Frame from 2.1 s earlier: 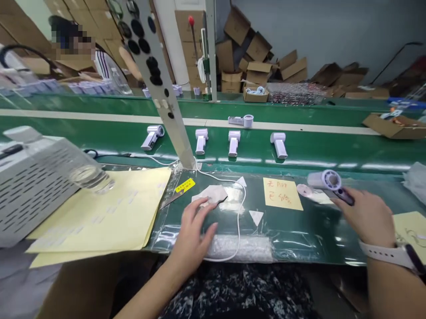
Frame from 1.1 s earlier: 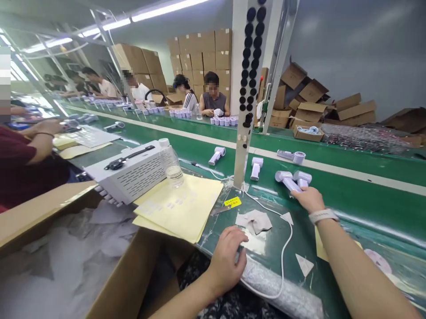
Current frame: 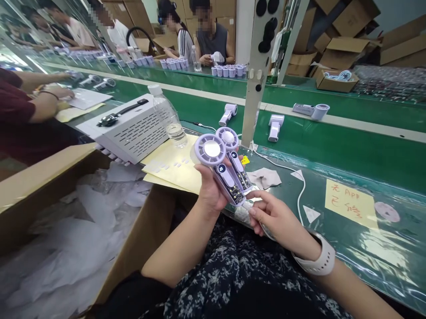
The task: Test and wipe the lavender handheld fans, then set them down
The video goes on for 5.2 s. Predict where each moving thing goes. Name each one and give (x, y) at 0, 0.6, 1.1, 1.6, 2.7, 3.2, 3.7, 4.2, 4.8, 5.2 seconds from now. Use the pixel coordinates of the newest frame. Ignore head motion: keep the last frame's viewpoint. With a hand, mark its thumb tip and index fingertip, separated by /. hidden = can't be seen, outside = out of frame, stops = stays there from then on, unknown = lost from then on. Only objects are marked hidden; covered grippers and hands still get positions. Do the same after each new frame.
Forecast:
lavender handheld fan: (233, 155) (245, 163) (247, 164) (243, 165) (240, 166) (241, 170) (243, 171) (230, 171) (220, 170) (205, 169)
lavender handheld fan: (218, 165) (224, 173) (231, 175) (222, 174) (220, 174) (226, 178) (227, 179) (220, 181) (212, 178) (203, 176)
white charging cable: (301, 195) (302, 201) (300, 203) (300, 202) (299, 202) (297, 203) (298, 204) (297, 202) (293, 200) (289, 197)
left hand: (192, 159)/(229, 167) (202, 167)/(236, 177) (209, 170)/(242, 180) (200, 165)/(236, 179) (196, 168)/(233, 178) (205, 175)/(240, 185) (208, 178)/(241, 187) (200, 181)/(236, 186) (230, 190)/(228, 181) (226, 190)/(225, 178)
right hand: (247, 208)/(246, 204) (251, 210)/(253, 223) (251, 208)/(249, 220) (252, 218)/(256, 232) (246, 218)/(246, 234) (243, 215)/(245, 231) (248, 212)/(248, 228) (243, 211)/(246, 230) (239, 200)/(244, 222) (235, 208)/(244, 221)

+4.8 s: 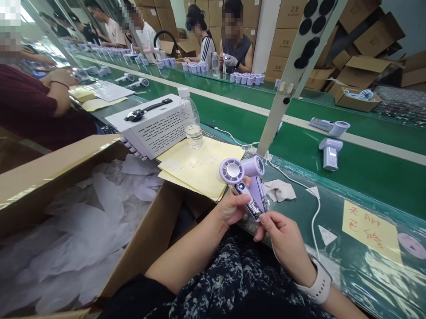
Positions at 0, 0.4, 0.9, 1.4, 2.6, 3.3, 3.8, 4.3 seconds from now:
lavender handheld fan: (256, 180) (246, 180) (245, 189) hidden (250, 178) (244, 185) (254, 179) (249, 183)
lavender handheld fan: (239, 185) (233, 184) (235, 185) hidden (236, 180) (229, 184) (239, 179) (232, 183)
lavender handheld fan: (330, 152) (330, 152) (330, 152) (330, 152) (330, 152) (330, 152) (374, 151) (327, 154)
lavender handheld fan: (271, 130) (271, 130) (271, 130) (271, 130) (271, 130) (271, 130) (271, 130) (321, 151)
clear plastic water bottle: (190, 120) (190, 120) (187, 120) (267, 198) (308, 253) (204, 124) (215, 122) (215, 122)
white charging cable: (314, 217) (309, 214) (249, 227) hidden (279, 261) (240, 233) (307, 216) (303, 228)
left hand: (252, 199)/(246, 188) (245, 197)/(242, 184) (222, 172)/(245, 183) unknown
right hand: (258, 210)/(258, 232) (250, 216)/(257, 232) (178, 125)/(191, 101) (282, 150)/(263, 161) (299, 211)/(280, 222) (198, 129)/(207, 111) (337, 148)/(332, 146) (310, 166)/(313, 168)

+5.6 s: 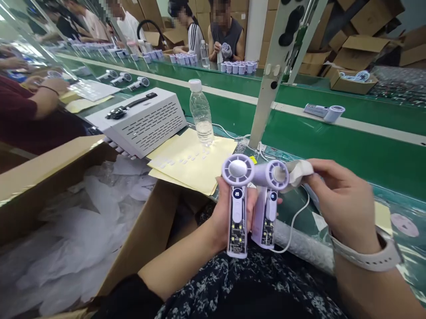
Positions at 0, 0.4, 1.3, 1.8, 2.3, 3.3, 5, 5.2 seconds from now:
lavender handheld fan: (270, 198) (279, 246) (279, 252) (274, 243) (278, 239) (286, 230) (254, 176) (300, 203)
lavender handheld fan: (238, 198) (258, 219) (261, 222) (258, 221) (258, 222) (258, 224) hidden (246, 212)
white wiping cloth: (301, 172) (284, 191) (267, 214) (274, 207) (283, 210) (310, 194) (250, 158) (250, 158)
left hand: (217, 175)/(248, 212) (239, 183)/(267, 228) (246, 189)/(285, 218) (242, 191)/(272, 229) unknown
right hand: (301, 172)/(295, 168) (276, 197)/(270, 203) (277, 208)/(276, 208) (286, 201)/(282, 207) (280, 210)/(281, 209) (315, 182)/(318, 181) (260, 208)/(254, 182) (285, 236)/(278, 204)

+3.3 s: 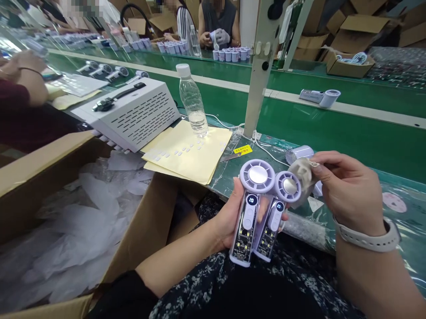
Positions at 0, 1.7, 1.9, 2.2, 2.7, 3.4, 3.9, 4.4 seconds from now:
lavender handheld fan: (277, 209) (246, 161) (292, 183) (310, 183) (292, 182) (286, 184) (290, 186) (284, 192)
lavender handheld fan: (250, 206) hidden (238, 194) (249, 174) (243, 173) (246, 175) (249, 178) (255, 195)
white wiping cloth: (303, 177) (245, 147) stops
right hand: (307, 164)/(310, 162) (252, 191)/(247, 167) (277, 215)/(270, 187) (300, 205)/(298, 179) (287, 201)/(284, 180) (284, 193)/(278, 182) (287, 194)/(282, 186) (284, 199)/(274, 173)

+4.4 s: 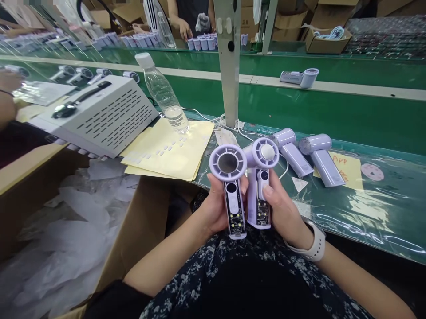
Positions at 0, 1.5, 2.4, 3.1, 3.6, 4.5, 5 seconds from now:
lavender handheld fan: (263, 177) (260, 188) (255, 184) (252, 178) (251, 177) (242, 179) (209, 169)
lavender handheld fan: (231, 184) (236, 191) (230, 187) (229, 187) (224, 185) (215, 182) (185, 179)
left hand: (206, 172)/(242, 195) (217, 187)/(244, 206) (207, 184)/(242, 202) (209, 195)/(240, 200) unknown
right hand: (262, 184)/(254, 160) (252, 198)/(262, 182) (254, 188)/(259, 165) (250, 182)/(260, 191) (251, 184)/(256, 192) (259, 179)/(257, 177) unknown

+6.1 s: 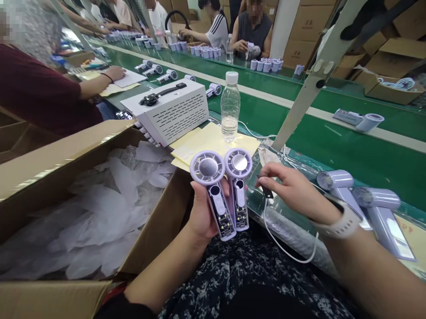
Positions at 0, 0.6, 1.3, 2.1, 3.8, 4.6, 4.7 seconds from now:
lavender handheld fan: (238, 183) (270, 199) (272, 198) (275, 204) (238, 191) outside outside
lavender handheld fan: (213, 189) (236, 202) (245, 205) (240, 200) (215, 194) hidden hidden
small metal snips: (267, 190) (269, 196) (269, 198) (269, 207) (270, 175) stops
left hand: (194, 180)/(229, 197) (213, 196)/(252, 212) (233, 214)/(255, 216) (226, 185)/(253, 210) (202, 184)/(224, 188) unknown
right hand: (256, 180)/(259, 186) (273, 200)/(273, 211) (277, 204)/(276, 216) (273, 205)/(275, 218) (372, 8)/(389, 57) outside outside

